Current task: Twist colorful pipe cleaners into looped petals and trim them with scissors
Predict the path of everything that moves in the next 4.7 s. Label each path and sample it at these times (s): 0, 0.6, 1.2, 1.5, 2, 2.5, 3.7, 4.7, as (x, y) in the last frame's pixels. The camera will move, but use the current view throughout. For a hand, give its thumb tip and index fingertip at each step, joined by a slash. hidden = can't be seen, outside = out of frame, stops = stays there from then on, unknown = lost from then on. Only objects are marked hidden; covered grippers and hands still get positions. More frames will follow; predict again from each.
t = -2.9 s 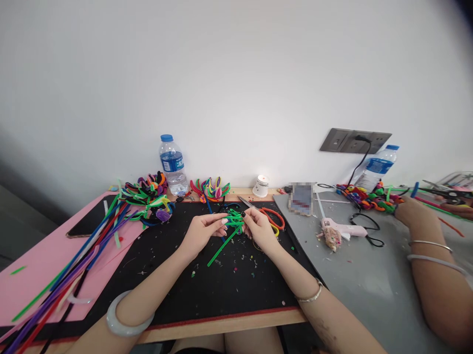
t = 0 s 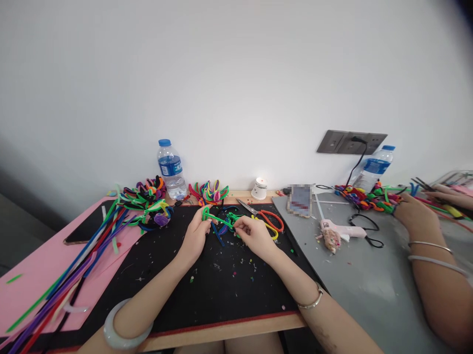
green pipe cleaner petal: (214, 218) (221, 226) (225, 230) (226, 238) (232, 245) (231, 232) (232, 224) (232, 228)
left hand: (211, 220)/(214, 207) (226, 225)/(235, 228) (223, 227)/(220, 242) (225, 240)/(217, 254) (230, 253)/(224, 267) (234, 237)/(225, 244) (227, 227)/(222, 240) (229, 229)/(226, 242)
right hand: (238, 229)/(234, 230) (232, 234)/(230, 233) (239, 225)/(237, 224) (238, 223)/(233, 230) (234, 237)/(235, 238) (241, 220)/(243, 221) (241, 220)/(241, 217) (241, 221)/(242, 223)

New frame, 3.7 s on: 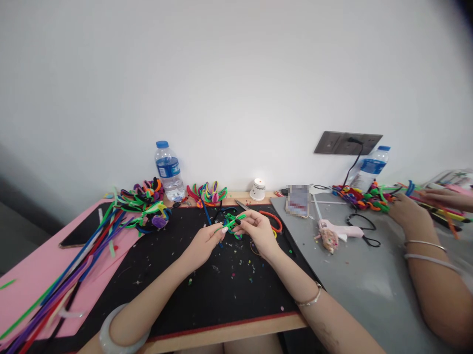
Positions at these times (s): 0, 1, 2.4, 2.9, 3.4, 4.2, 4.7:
green pipe cleaner petal: (230, 225) (231, 229) (232, 232) (230, 236) (230, 244) (231, 249) (231, 256)
left hand: (225, 229)/(221, 242) (227, 230)/(224, 243) (228, 234)/(220, 246) (227, 234)/(225, 248) (227, 242)/(223, 255) (226, 250)/(224, 261) (226, 258)/(221, 269)
right hand: (239, 221)/(239, 219) (239, 222)/(241, 225) (233, 235)/(231, 235) (232, 238)/(232, 238) (233, 246)/(231, 248) (233, 251)/(234, 251) (234, 261)/(232, 257)

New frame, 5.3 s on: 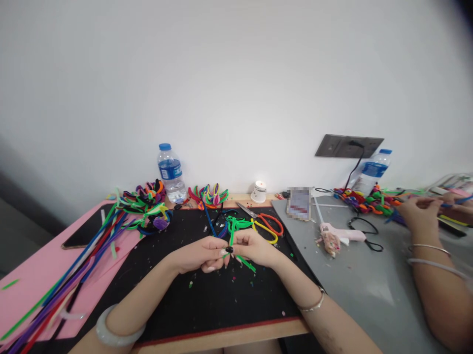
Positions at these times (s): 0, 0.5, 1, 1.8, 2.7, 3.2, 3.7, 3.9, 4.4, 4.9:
green pipe cleaner petal: (232, 250) (234, 242) (232, 231) (233, 237) (233, 239) (234, 236) (227, 233) (228, 233) (225, 239) (228, 240)
left hand: (229, 250)/(226, 264) (232, 241)/(231, 253) (228, 233)/(227, 244) (231, 242)/(230, 255) (230, 239)/(228, 257) (229, 242)/(225, 258) (227, 231)/(233, 228) (225, 229)/(230, 226) (226, 230)/(226, 223) (228, 235)/(228, 235)
right hand: (229, 251)/(237, 254) (234, 240)/(238, 244) (239, 229)/(237, 222) (233, 241)/(236, 246) (234, 235)/(236, 245) (233, 236)/(239, 245) (240, 224)/(239, 224) (240, 224)/(237, 225) (233, 236)/(232, 228) (237, 235)/(236, 235)

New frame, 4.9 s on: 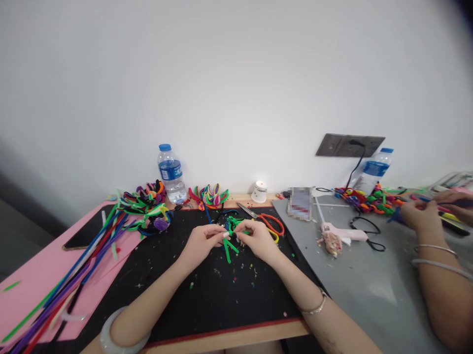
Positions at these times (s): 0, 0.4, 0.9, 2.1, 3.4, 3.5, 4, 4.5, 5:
green pipe cleaner petal: (228, 241) (227, 228) (224, 225) (230, 227) (227, 223) (228, 224) (232, 230) (232, 232) (231, 227)
left hand: (228, 235)/(228, 235) (223, 227)/(221, 231) (220, 225)/(218, 229) (225, 229)/(224, 229) (223, 226)/(220, 234) (224, 227)/(222, 235) (228, 236)/(227, 244) (227, 236)/(226, 245) (227, 231)/(227, 234)
right hand: (237, 235)/(236, 235) (239, 229)/(245, 221) (235, 237)/(234, 236) (245, 225)/(243, 228) (236, 231)/(237, 228) (237, 229)/(237, 227) (238, 227)/(239, 224) (239, 224)/(241, 227) (241, 221)/(244, 226)

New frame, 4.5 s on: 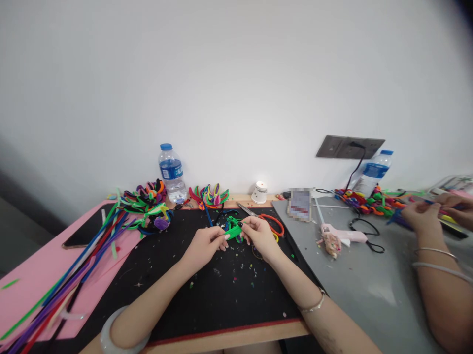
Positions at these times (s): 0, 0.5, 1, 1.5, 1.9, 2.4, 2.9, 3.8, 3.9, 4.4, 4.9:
left hand: (228, 236)/(227, 245) (227, 231)/(227, 234) (228, 231)/(228, 230) (226, 227)/(224, 232) (225, 226)/(225, 233) (222, 223)/(221, 232) (227, 233)/(234, 229) (230, 238)/(237, 234) (230, 238)/(236, 235) (230, 238)/(227, 254) (228, 240)/(230, 244)
right hand: (240, 224)/(242, 227) (242, 221)/(245, 226) (242, 223)/(245, 227) (241, 222)/(243, 229) (242, 222)/(245, 229) (241, 222)/(244, 229) (238, 226)/(237, 233) (238, 228)/(242, 232) (238, 227)/(242, 232) (235, 233)/(238, 233) (235, 232)/(239, 245)

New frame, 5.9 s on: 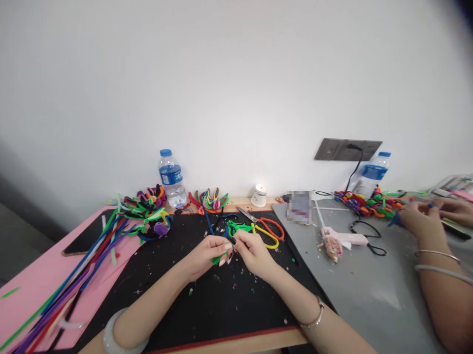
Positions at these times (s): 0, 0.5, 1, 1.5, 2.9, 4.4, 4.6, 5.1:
green pipe cleaner petal: (224, 252) (219, 231) (219, 229) (212, 225) (215, 228) (213, 223) (212, 223) (208, 234)
scissors with red and yellow handles: (262, 223) (261, 224) (260, 223) (251, 219) (241, 237) stops
left hand: (232, 244)/(227, 260) (220, 228)/(219, 243) (218, 228)/(221, 239) (212, 223)/(215, 229) (217, 226)/(217, 237) (211, 224)/(215, 224) (212, 224)/(213, 226) (212, 228)/(212, 234)
right hand: (235, 240)/(238, 252) (263, 231)/(262, 222) (266, 230)/(268, 225) (247, 229)/(255, 226) (238, 248)/(250, 247) (233, 246)/(246, 250) (234, 247)/(247, 248) (237, 250)/(249, 247)

